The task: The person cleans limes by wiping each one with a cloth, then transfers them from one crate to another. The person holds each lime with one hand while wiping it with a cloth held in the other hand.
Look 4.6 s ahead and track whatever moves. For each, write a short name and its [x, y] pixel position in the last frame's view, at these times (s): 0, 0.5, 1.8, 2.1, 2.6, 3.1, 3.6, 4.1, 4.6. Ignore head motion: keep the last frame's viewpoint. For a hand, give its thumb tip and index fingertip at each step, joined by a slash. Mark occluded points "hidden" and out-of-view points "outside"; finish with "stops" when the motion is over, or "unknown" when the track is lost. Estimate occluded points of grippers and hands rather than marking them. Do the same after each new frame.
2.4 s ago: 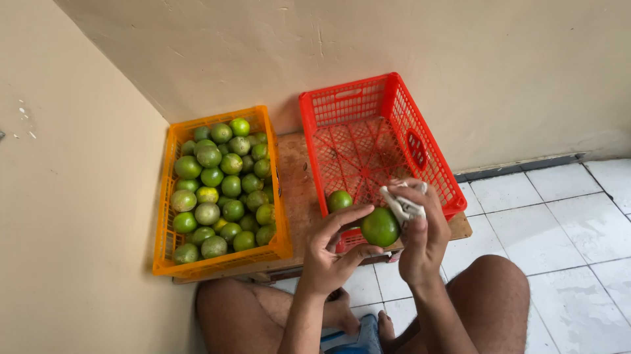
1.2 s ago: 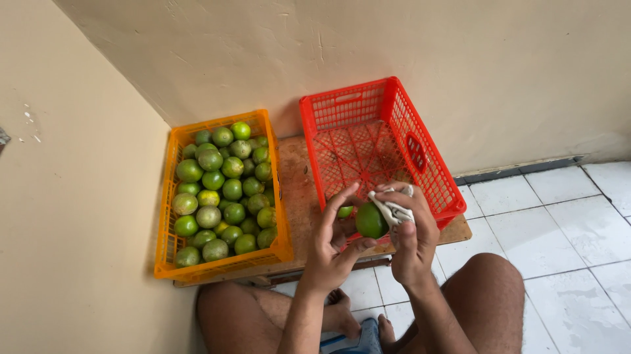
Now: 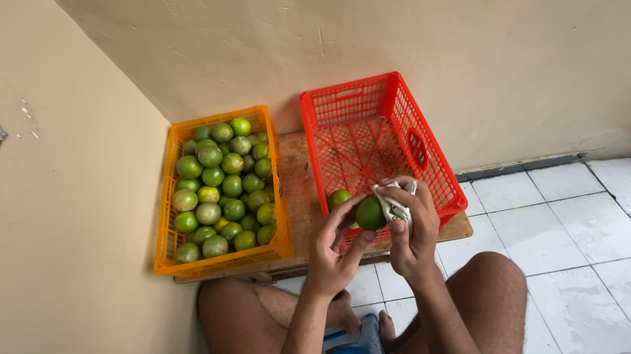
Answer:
white printed cloth: [395, 202] [384, 213] [395, 213] [393, 212] [398, 220] [384, 247] [392, 232] [389, 224] [384, 239]
green lime: [372, 213] [360, 216] [368, 221] [367, 222] [373, 229] [363, 225] [370, 224] [367, 230] [364, 230]
left hand: [374, 235]/[364, 198] [373, 237]/[359, 196] [375, 242]/[359, 204] [376, 243]/[360, 205] [378, 253]/[363, 214] [370, 249]/[361, 211] [376, 240]/[376, 213] [367, 251]/[359, 213] [374, 252]/[358, 218]
right hand: [395, 216]/[377, 191] [378, 229]/[366, 200] [404, 229]/[374, 204] [398, 227]/[372, 202] [404, 235]/[380, 206] [366, 275]/[361, 232] [372, 255]/[369, 218] [390, 249]/[360, 211] [375, 259]/[359, 227]

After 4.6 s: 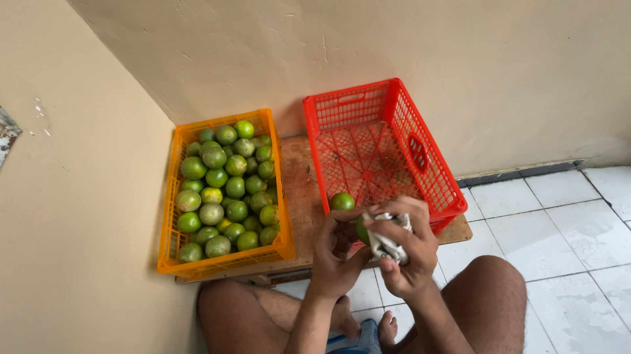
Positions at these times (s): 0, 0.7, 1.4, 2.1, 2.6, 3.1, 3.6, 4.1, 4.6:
white printed cloth: [388, 237] [395, 213] [387, 209] [385, 219] [382, 232] [400, 214] [393, 226] [396, 225] [400, 214]
green lime: [368, 229] [371, 222] [361, 215] [362, 217] [366, 221] [372, 223] stops
left hand: [377, 252]/[362, 217] [381, 242]/[367, 201] [373, 236]/[352, 202] [372, 236]/[351, 212] [379, 240]/[369, 201] [378, 243]/[355, 214] [378, 244]/[363, 208] stops
right hand: [380, 256]/[364, 226] [394, 223]/[375, 198] [391, 215]/[371, 198] [374, 233]/[364, 210] [363, 247]/[361, 224] [401, 222]/[380, 204] [391, 239]/[374, 219] [385, 240]/[376, 213] [404, 222]/[379, 205]

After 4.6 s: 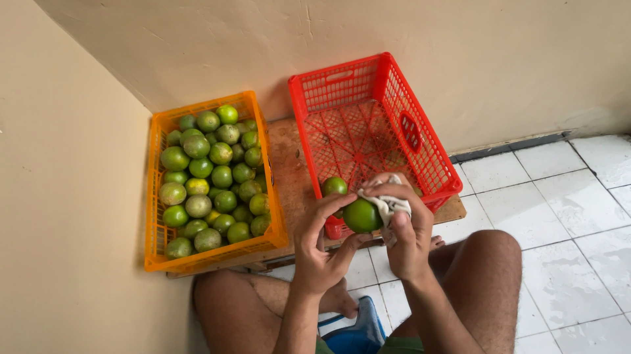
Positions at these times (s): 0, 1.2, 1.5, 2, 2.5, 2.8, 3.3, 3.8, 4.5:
white printed cloth: [389, 205] [383, 192] [383, 201] [383, 197] [397, 231] [394, 210] [388, 194] [383, 204] [377, 208]
left hand: [371, 234]/[354, 198] [376, 229]/[358, 196] [373, 225]/[340, 202] [372, 229]/[344, 189] [381, 240]/[369, 205] [381, 225]/[371, 195] [377, 231]/[356, 193] [372, 219]/[360, 189] [355, 219]/[351, 196]
right hand: [394, 214]/[367, 195] [389, 204]/[360, 185] [379, 215]/[358, 187] [381, 196]/[350, 183] [381, 266]/[367, 224] [393, 229]/[371, 194] [392, 211]/[364, 182] [391, 184]/[361, 178] [365, 223]/[344, 197]

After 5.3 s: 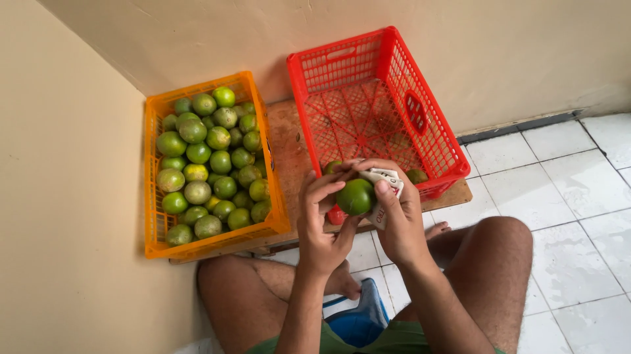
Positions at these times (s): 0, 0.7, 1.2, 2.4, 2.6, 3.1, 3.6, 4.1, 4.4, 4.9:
white printed cloth: [383, 190] [385, 198] [392, 199] [391, 196] [391, 208] [395, 212] [396, 196] [408, 205] [398, 213] [395, 191]
green lime: [355, 197] [357, 202] [361, 194] [372, 201] [370, 202] [367, 206] [369, 211] [377, 208] stops
left hand: [369, 209]/[344, 181] [353, 209]/[352, 187] [377, 209]/[353, 179] [362, 217]/[376, 196] [361, 222]/[371, 198] [370, 227]/[358, 186] [363, 229]/[371, 201] [383, 224]/[363, 192] [383, 222]/[371, 192] [376, 220]/[371, 195]
right hand: [376, 180]/[350, 168] [377, 208]/[347, 181] [381, 210]/[358, 188] [389, 177]/[354, 171] [358, 208]/[356, 182] [362, 221]/[359, 189] [392, 201]/[358, 173] [417, 205]/[381, 170] [377, 236]/[362, 189] [425, 199]/[364, 156]

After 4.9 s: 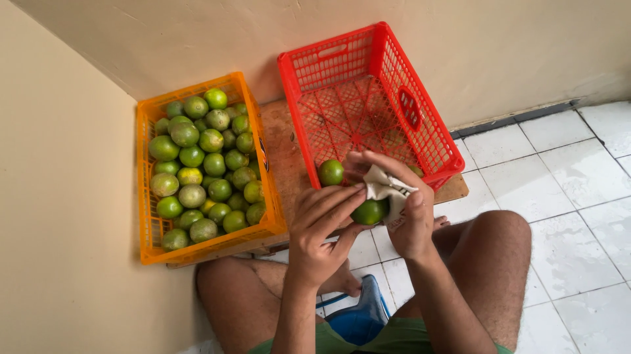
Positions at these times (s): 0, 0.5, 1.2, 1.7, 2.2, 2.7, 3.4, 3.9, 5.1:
white printed cloth: [389, 190] [369, 185] [384, 198] [384, 194] [379, 203] [374, 191] [361, 211] [364, 203] [377, 189]
green lime: [370, 207] [344, 193] [364, 208] [359, 202] [355, 205] [347, 193] [344, 197] [343, 200] [361, 200]
left hand: [371, 219]/[366, 194] [357, 207]/[329, 177] [375, 215]/[359, 188] [370, 214]/[349, 183] [368, 214]/[343, 189] [360, 202]/[342, 180] [348, 208]/[337, 183] [351, 212]/[342, 188] [369, 215]/[347, 199]
right hand: [419, 198]/[358, 154] [368, 204]/[368, 180] [395, 215]/[369, 180] [385, 204]/[362, 176] [385, 229]/[364, 186] [366, 192]/[351, 174] [335, 227]/[333, 202] [343, 221]/[334, 195] [395, 168]/[357, 170]

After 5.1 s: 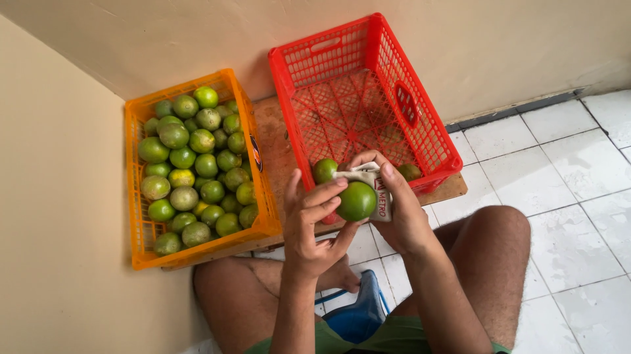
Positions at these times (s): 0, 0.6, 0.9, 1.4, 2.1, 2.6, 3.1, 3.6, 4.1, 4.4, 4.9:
white printed cloth: [373, 189] [389, 205] [389, 194] [438, 146] [407, 150] [401, 142] [344, 148] [348, 147] [379, 141] [387, 135] [382, 161]
green lime: [356, 201] [360, 199] [343, 184] [361, 146] [352, 162] [342, 167] stops
green lime: [212, 192] [212, 192] [212, 192] [212, 192] [212, 192] [212, 192] [212, 192] [189, 186] [340, 145] [364, 140] [358, 148]
left hand: [365, 215]/[341, 199] [377, 218]/[356, 175] [359, 204]/[333, 162] [363, 157]/[363, 132] [351, 163]/[351, 153] [286, 149]/[282, 132] [221, 201]/[205, 182] [209, 185]/[183, 179] [349, 165]/[327, 129] [370, 159]/[367, 121] [369, 167]/[356, 130]
right hand: [390, 168]/[352, 169] [370, 246]/[368, 202] [372, 226]/[362, 187] [442, 144]/[428, 125] [395, 143]/[398, 129] [417, 126]/[401, 113] [332, 143]/[333, 136] [334, 140]/[334, 133] [402, 114]/[377, 108] [386, 129]/[372, 116] [371, 196]/[367, 148]

